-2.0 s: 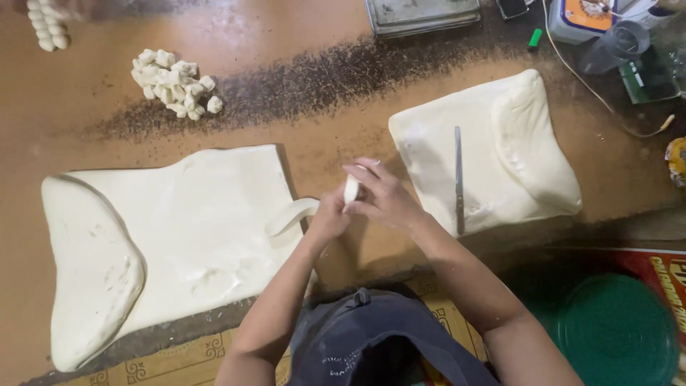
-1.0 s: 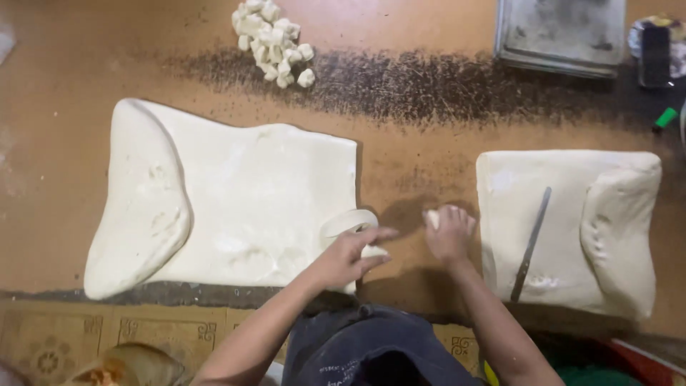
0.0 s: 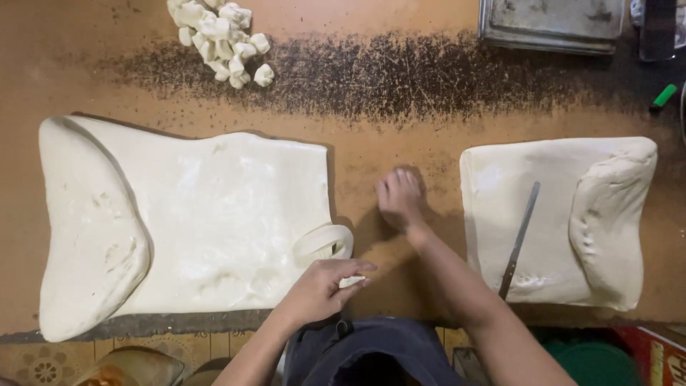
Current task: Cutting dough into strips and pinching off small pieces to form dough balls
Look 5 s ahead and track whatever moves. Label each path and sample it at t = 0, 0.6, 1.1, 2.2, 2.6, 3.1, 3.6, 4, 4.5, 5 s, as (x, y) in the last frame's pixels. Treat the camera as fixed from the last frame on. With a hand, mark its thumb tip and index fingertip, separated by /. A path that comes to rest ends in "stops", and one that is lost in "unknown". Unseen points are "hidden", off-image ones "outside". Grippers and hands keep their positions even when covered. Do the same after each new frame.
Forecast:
strip of dough: (332, 236) (320, 238) (317, 241) (319, 237) (311, 251) (360, 243) (369, 243) (367, 232) (330, 259) (363, 215)
oval dough piece: hidden hidden hidden (385, 122) (402, 118) (396, 82) stops
small dough lump: hidden hidden hidden hidden hidden hidden hidden hidden (399, 215) (405, 154)
left hand: (367, 282)/(375, 272) (369, 279)/(374, 263) (365, 275)/(369, 262) (368, 266)/(373, 253) (347, 275)/(364, 231) (368, 255)/(369, 211) (368, 258)/(369, 210) (365, 236)/(358, 229) (400, 277)/(393, 276) (362, 221)/(357, 218)
right hand: (382, 181)/(386, 190) (400, 174)/(404, 184) (385, 168)/(392, 172) (383, 99)/(394, 121) (411, 130)/(403, 112) (365, 245)/(363, 233) (368, 255)/(371, 234) (356, 251)/(362, 222) (374, 197)/(400, 181) (352, 232)/(355, 203)

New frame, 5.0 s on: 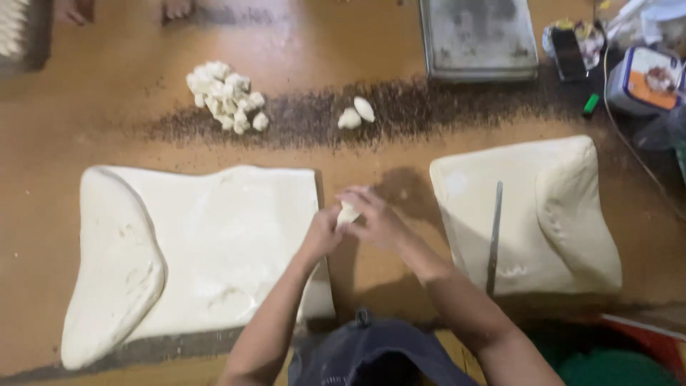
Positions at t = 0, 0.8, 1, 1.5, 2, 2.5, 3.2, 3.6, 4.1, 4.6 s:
long knife with wooden handle: (495, 238) (495, 238) (495, 238) (495, 238) (495, 238) (495, 238) (495, 238) (497, 230) (383, 254) (296, 179)
strip of dough: (347, 214) (345, 205) (348, 208) (333, 196) (346, 206) (350, 208) (386, 231) (341, 263) (284, 284) (228, 356)
left hand: (350, 224)/(345, 223) (343, 216)/(345, 189) (356, 216)/(358, 198) (336, 217)/(334, 164) (359, 214)/(353, 202) (337, 226)/(357, 170) (414, 246)/(408, 229) (357, 273)/(353, 268) (296, 300)/(291, 291) (225, 378)/(227, 367)
right hand: (337, 225)/(337, 199) (343, 204)/(343, 195) (339, 211)/(339, 194) (343, 196)/(360, 158) (332, 220)/(338, 198) (332, 219)/(341, 211) (361, 202)/(397, 144) (484, 258)/(500, 250) (379, 284)/(394, 270) (305, 220)/(302, 188)

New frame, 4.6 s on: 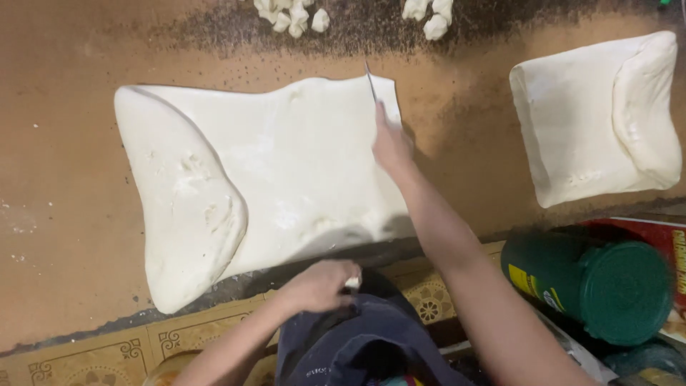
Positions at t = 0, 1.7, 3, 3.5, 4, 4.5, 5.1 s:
long knife with wooden handle: (374, 94) (390, 212) (380, 285) (303, 76) (349, 241) (318, 211) (276, 197)
strip of dough: (353, 283) hidden (333, 308) (268, 262) (331, 291) (308, 248) hidden
strip of dough: hidden hidden hidden hidden (338, 191) (338, 191) (335, 174)
left hand: (357, 302)/(355, 293) outside (343, 324)/(351, 300) (280, 271)/(283, 250) (345, 304)/(339, 289) (309, 244)/(292, 241) (314, 154)/(286, 99)
right hand: (389, 141)/(382, 105) (400, 257)/(394, 221) (405, 337)/(392, 302) (316, 129)/(311, 93) (358, 286)/(350, 249) (330, 266)/(332, 214) (316, 124)/(321, 113)

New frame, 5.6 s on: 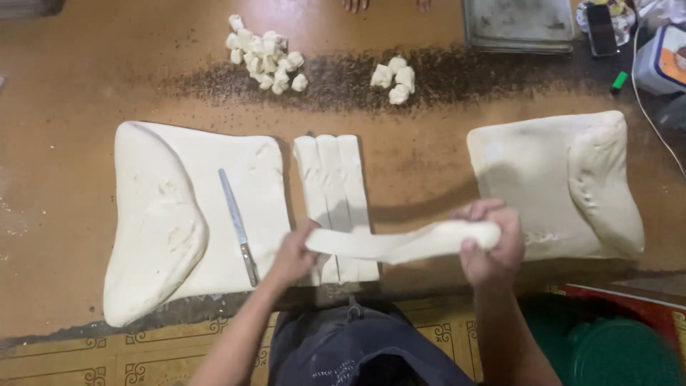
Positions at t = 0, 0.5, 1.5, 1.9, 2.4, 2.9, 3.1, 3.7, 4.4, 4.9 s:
strip of dough: (399, 246) (361, 199) (335, 194) (322, 168) (316, 179) (307, 171) (315, 183) (319, 180) (316, 177) (308, 175)
small dough lump: hidden hidden hidden hidden (410, 151) (397, 92) (397, 92) (397, 92) (397, 92) hidden
left hand: (323, 247)/(323, 231) (404, 245)/(402, 236) (409, 231)/(402, 230) (387, 183)/(388, 157) (374, 204)/(363, 203) (367, 181)/(373, 163) (384, 221)/(381, 216) (377, 200)/(365, 201) (381, 211)/(380, 208) (363, 172)/(365, 164)
right hand: (460, 234)/(481, 228) (382, 253)/(396, 244) (384, 166)/(394, 167) (381, 171)/(381, 149) (369, 167)/(382, 173) (355, 171)/(359, 159) (371, 178)/(383, 177) (372, 174)/(380, 175) (376, 169)/(387, 167) (356, 152)/(362, 146)

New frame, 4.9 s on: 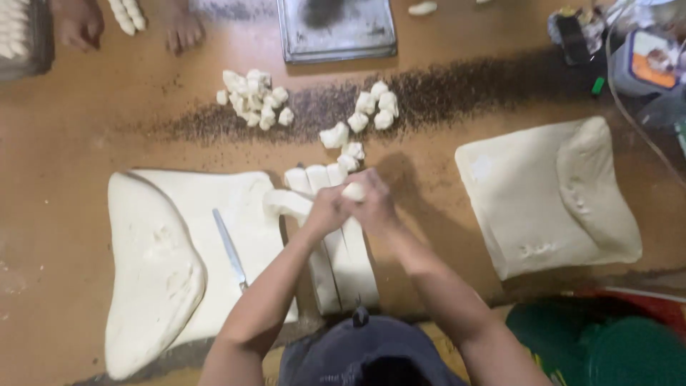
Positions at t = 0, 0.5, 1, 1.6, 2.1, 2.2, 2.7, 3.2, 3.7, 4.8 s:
strip of dough: (300, 206) (327, 184) (357, 213) (356, 197) (349, 195) (354, 178) (386, 227) (368, 193) (356, 175) (338, 94)
pile of dough lumps: (364, 116) (364, 116) (364, 116) (364, 116) (364, 116) (364, 116) (364, 116) (364, 116) (364, 116) (398, 54)
left hand: (355, 197)/(356, 189) (336, 200)/(341, 165) (361, 224)/(370, 224) (361, 207)/(361, 191) (360, 213)/(360, 177) (354, 209)/(356, 150) (390, 226)/(390, 218) (368, 208)/(363, 207) (356, 196)/(362, 168) (366, 105)/(343, 83)
right hand: (346, 181)/(352, 175) (328, 188)/(327, 181) (355, 182)/(369, 179) (348, 204)/(350, 184) (359, 184)/(382, 153) (343, 195)/(353, 171) (362, 180)/(384, 155) (357, 187)/(366, 184) (347, 192)/(350, 174) (395, 110)/(432, 75)

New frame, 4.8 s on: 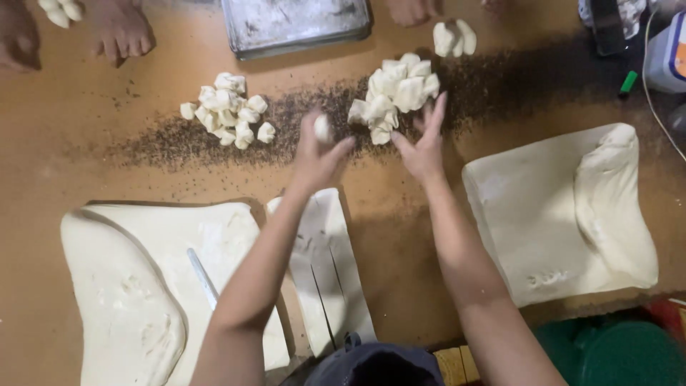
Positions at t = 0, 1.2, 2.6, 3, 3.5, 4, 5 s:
strip of dough: (346, 263) (530, 316) (311, 258) (327, 263) (297, 273) (306, 253) (338, 255)
pile of dough lumps: (394, 94) (387, 128) stops
small dough lump: hidden hidden (379, 230) (365, 211) stops
small dough lump: hidden hidden hidden hidden (383, 223) (348, 204) (348, 204)
left hand: (357, 143)/(328, 113) (403, 360)/(409, 349) (388, 287)/(383, 283) (361, 259)/(355, 225) (359, 290)/(360, 257) (363, 278)/(359, 279) (332, 270)/(334, 216)
right hand: (391, 138)/(435, 97) (665, 323)/(662, 342) (361, 223)/(377, 224) (340, 261)/(342, 241) (358, 251)/(378, 216) (355, 245)/(371, 245) (332, 264)/(333, 250)

